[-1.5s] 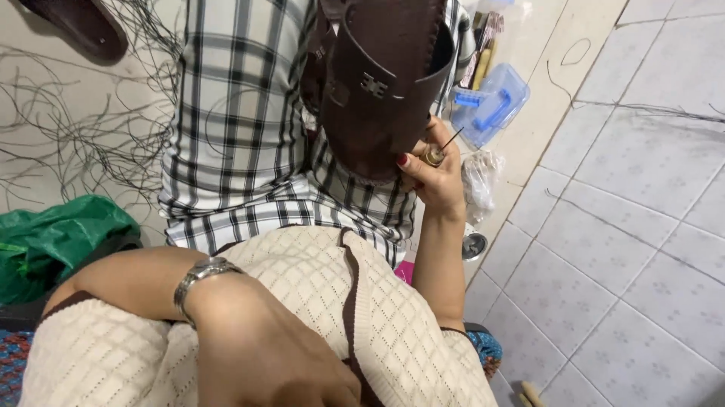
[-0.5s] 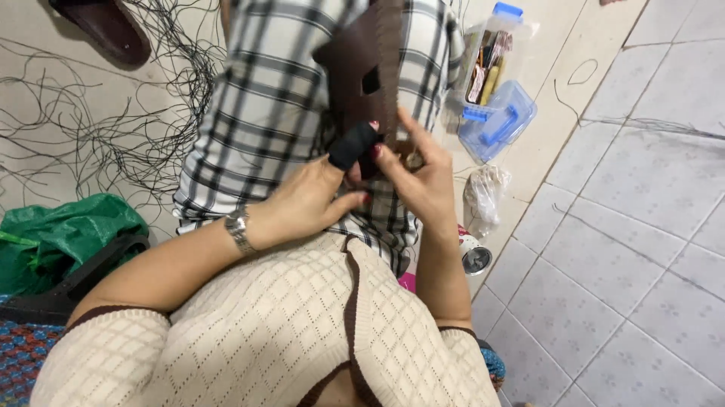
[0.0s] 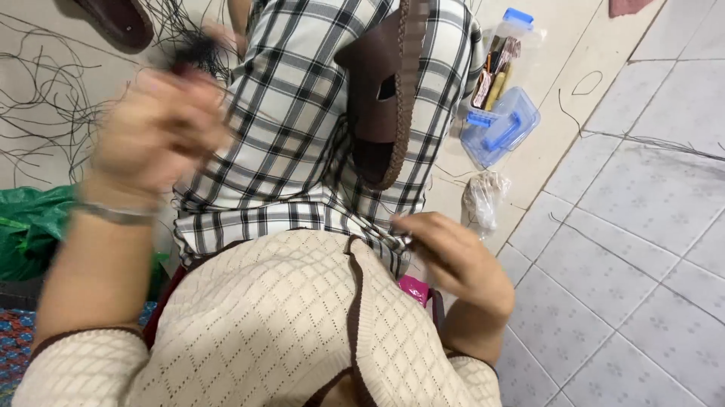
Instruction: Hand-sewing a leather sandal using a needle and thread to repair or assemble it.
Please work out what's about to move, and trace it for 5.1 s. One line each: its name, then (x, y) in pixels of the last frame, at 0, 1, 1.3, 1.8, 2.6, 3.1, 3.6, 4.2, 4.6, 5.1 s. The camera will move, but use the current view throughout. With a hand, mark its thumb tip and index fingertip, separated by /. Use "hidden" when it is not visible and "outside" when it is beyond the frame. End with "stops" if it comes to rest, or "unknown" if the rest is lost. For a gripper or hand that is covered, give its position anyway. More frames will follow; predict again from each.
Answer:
wooden-handled sewing awl: (418, 176) (417, 195) (412, 189) (387, 191) (397, 197) (440, 235) (432, 237) (411, 230) (414, 226) (418, 221)
dark sewing thread: hidden hidden hidden hidden (383, 196) (396, 211) (390, 215) (379, 208) (446, 204) (385, 210)
left hand: (217, 98)/(234, 67) (382, 183)/(362, 154) (375, 181)/(370, 148) (345, 198)/(316, 200) (363, 198)/(362, 199) (370, 195)/(373, 175) (373, 192)/(369, 177) (360, 197)/(362, 192) (246, 107)/(227, 109) (365, 230)/(365, 227)
right hand: (410, 247)/(395, 216) (414, 210)/(392, 176) (407, 198)/(385, 179) (392, 211)/(386, 192) (446, 241)/(411, 204) (403, 234)/(411, 226) (400, 227)/(403, 230) (398, 228)/(391, 218) (496, 231)/(542, 235) (386, 205)/(390, 198)

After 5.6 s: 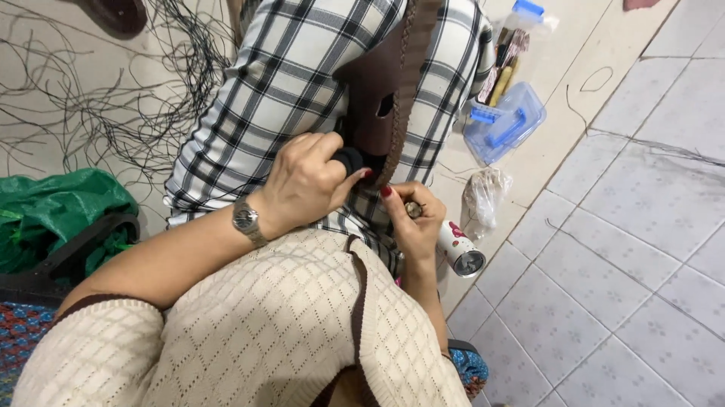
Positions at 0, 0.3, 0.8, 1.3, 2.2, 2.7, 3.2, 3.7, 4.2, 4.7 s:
brown leather sandal: (387, 86) (387, 86) (387, 86) (397, 76) (396, 70) (392, 88) stops
wooden-handled sewing awl: (411, 208) (416, 207) (424, 205) (411, 192) (406, 191) (386, 191) (382, 184) (442, 240) (434, 222) (638, 264)
dark sewing thread: (376, 183) hidden hidden hidden hidden hidden (366, 195) (393, 214) (387, 204) (493, 210)
left hand: (364, 169)/(332, 175) (346, 194)/(330, 182) (364, 199)/(322, 125) (379, 182)/(369, 145) (377, 185)/(367, 146) (343, 213)/(338, 202) (350, 208)/(356, 190) (365, 195)/(369, 179) (351, 191)/(353, 185) (142, 38)/(120, 48)
right hand: (384, 190)/(380, 196) (381, 286)/(349, 279) (415, 212)/(394, 185) (408, 208)/(384, 183) (397, 197)/(379, 180) (398, 209)/(391, 193) (409, 211)/(391, 192) (407, 237)/(408, 233) (408, 223)/(398, 216) (636, 235)/(644, 238)

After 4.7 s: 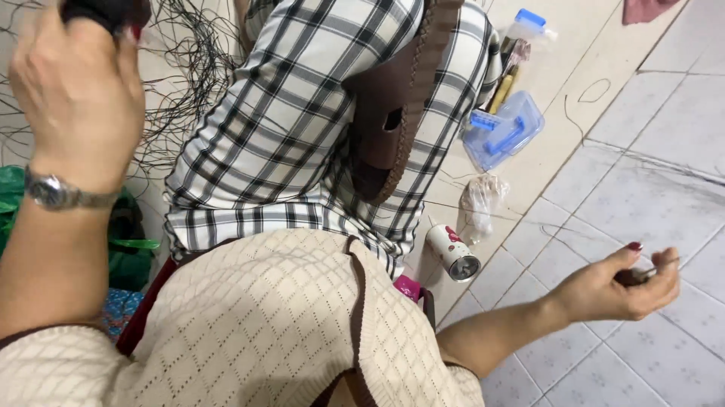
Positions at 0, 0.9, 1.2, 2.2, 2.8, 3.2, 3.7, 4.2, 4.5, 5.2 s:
brown leather sandal: (397, 96) (397, 96) (397, 96) (405, 94) (400, 86) (403, 93) (400, 93) (401, 94) (402, 95) (388, 84)
wooden-handled sewing awl: (637, 275) (413, 216) (413, 212) (411, 195) (389, 187) (413, 204) (444, 227) (435, 237) (461, 213) (465, 224)
dark sewing thread: (498, 217) (375, 193) hidden hidden hidden (402, 203) (399, 213) (392, 213) (415, 201) hidden
left hand: (154, 32)/(132, 41) (359, 177)/(330, 177) (341, 193)/(316, 190) (359, 193)/(352, 193) (353, 217)/(374, 204) (365, 199)/(359, 195) (374, 189)/(375, 176) (378, 194)/(376, 176) (377, 218)/(340, 194) (364, 204)/(330, 192)
right hand: (635, 246)/(644, 250) (381, 207)/(379, 210) (388, 286)/(358, 275) (409, 210)/(385, 188) (407, 205)/(400, 190) (458, 243)/(426, 200) (413, 230)/(419, 220) (398, 224)/(398, 224) (441, 195)/(441, 200) (459, 229)/(474, 201)

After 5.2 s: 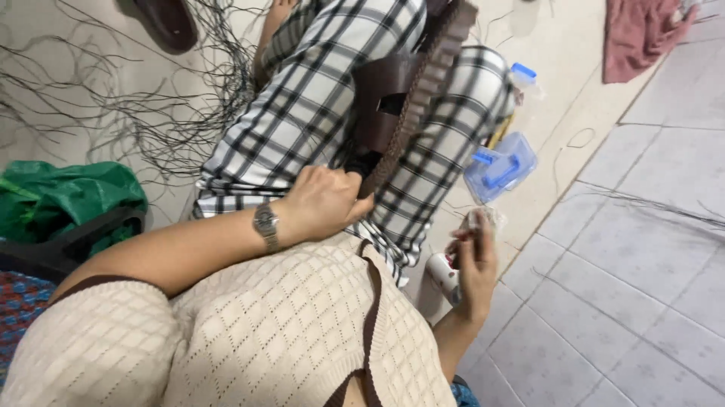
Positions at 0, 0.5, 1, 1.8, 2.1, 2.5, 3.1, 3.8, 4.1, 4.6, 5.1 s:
brown leather sandal: (406, 99) (396, 128) (391, 123) (381, 115) (383, 114) (390, 121) (390, 121) (390, 121) (390, 121) (384, 115) (389, 122)
wooden-handled sewing awl: (467, 235) hidden hidden hidden hidden (375, 213) (369, 209) (357, 205) (355, 203) (378, 220) (403, 238)
dark sewing thread: hidden hidden hidden hidden hidden (316, 189) (346, 195) (333, 181) (339, 201) (352, 208) (365, 214)
left hand: (377, 205)/(345, 194) (350, 218)/(320, 214) (352, 216)/(323, 213) (344, 207)/(315, 208) (341, 209)/(314, 207) (286, 194)/(268, 193) (326, 204)/(337, 187) (320, 177)/(328, 165) (323, 208)/(327, 199) (325, 186)/(303, 155) (346, 206)/(329, 144)
right hand: (461, 240)/(475, 215) (379, 229)/(366, 204) (375, 224)/(361, 201) (363, 195)/(344, 169) (354, 196)/(340, 166) (372, 213)/(381, 198) (367, 212)/(370, 198) (363, 209)/(357, 195) (357, 210)/(356, 195) (397, 256)/(387, 226) (375, 240)/(377, 242)

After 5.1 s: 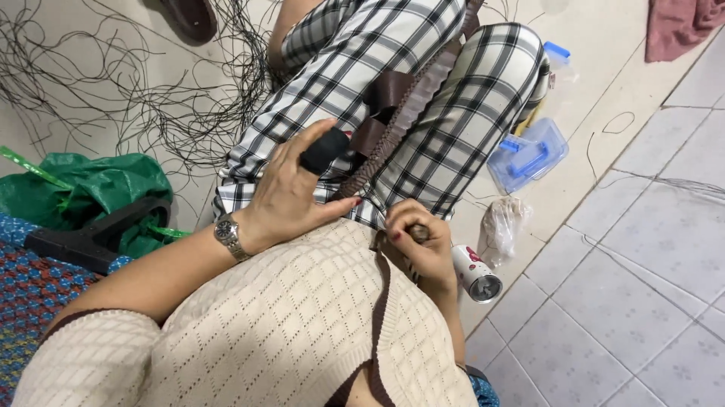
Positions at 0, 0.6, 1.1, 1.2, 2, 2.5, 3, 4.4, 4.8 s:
wooden-handled sewing awl: (416, 232) (413, 231) (416, 234) (425, 238) (419, 236) (432, 230) (445, 228) (394, 222) hidden
dark sewing thread: (376, 207) (374, 205) (378, 213) (379, 211) (376, 206) (389, 214) (396, 218) (368, 203) hidden
left hand: (357, 198)/(338, 135) (337, 173)/(327, 154) (362, 195)/(369, 156) (367, 188)/(360, 157) (366, 185)/(365, 148) (376, 205)/(371, 204) (377, 201)/(385, 183) (369, 204)/(352, 144) (352, 197)/(323, 196)
right hand: (386, 233)/(389, 235) (387, 231)/(389, 225) (388, 226)/(388, 226) (396, 238)/(396, 237) (391, 230)/(392, 229) (399, 224)/(401, 225) (426, 241)/(426, 205) (374, 209)/(377, 193) (387, 213)/(381, 185)

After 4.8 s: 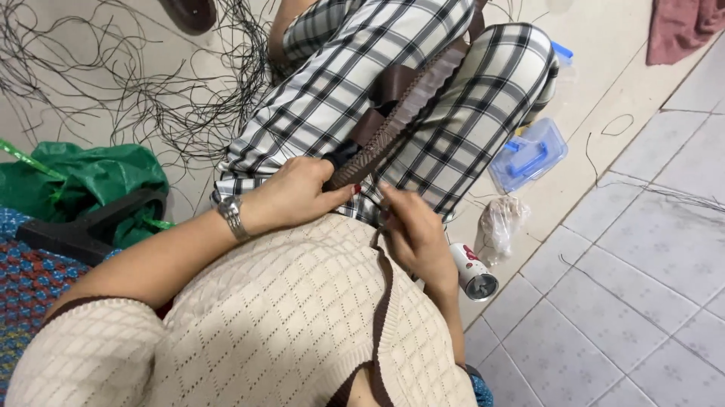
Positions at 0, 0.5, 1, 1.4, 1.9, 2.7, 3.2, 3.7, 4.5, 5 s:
brown leather sandal: (406, 104) (401, 106) (400, 103) (404, 106) (404, 106) (403, 110) (405, 108) (390, 119) (407, 127) (383, 113)
wooden-handled sewing awl: hidden hidden hidden (369, 188) (380, 194) (406, 245) (412, 225) (408, 224) (465, 284) hidden
dark sewing thread: hidden hidden hidden hidden (345, 175) (375, 205) (372, 194) hidden hidden hidden
left hand: (354, 196)/(325, 194) (352, 191)/(324, 190) (352, 196)/(326, 190) (337, 202)/(331, 185) (332, 183)/(341, 165) (343, 184)/(329, 171) (350, 190)/(336, 169) (342, 194)/(331, 148) (364, 213)/(367, 161) (325, 185)/(326, 129)
right hand: (390, 213)/(384, 185) (374, 204)/(359, 177) (369, 186)/(354, 157) (368, 191)/(365, 157) (372, 198)/(379, 180) (407, 240)/(398, 215) (374, 231)/(382, 226) (383, 221)/(384, 225) (436, 284)/(427, 273) (497, 320)/(486, 319)

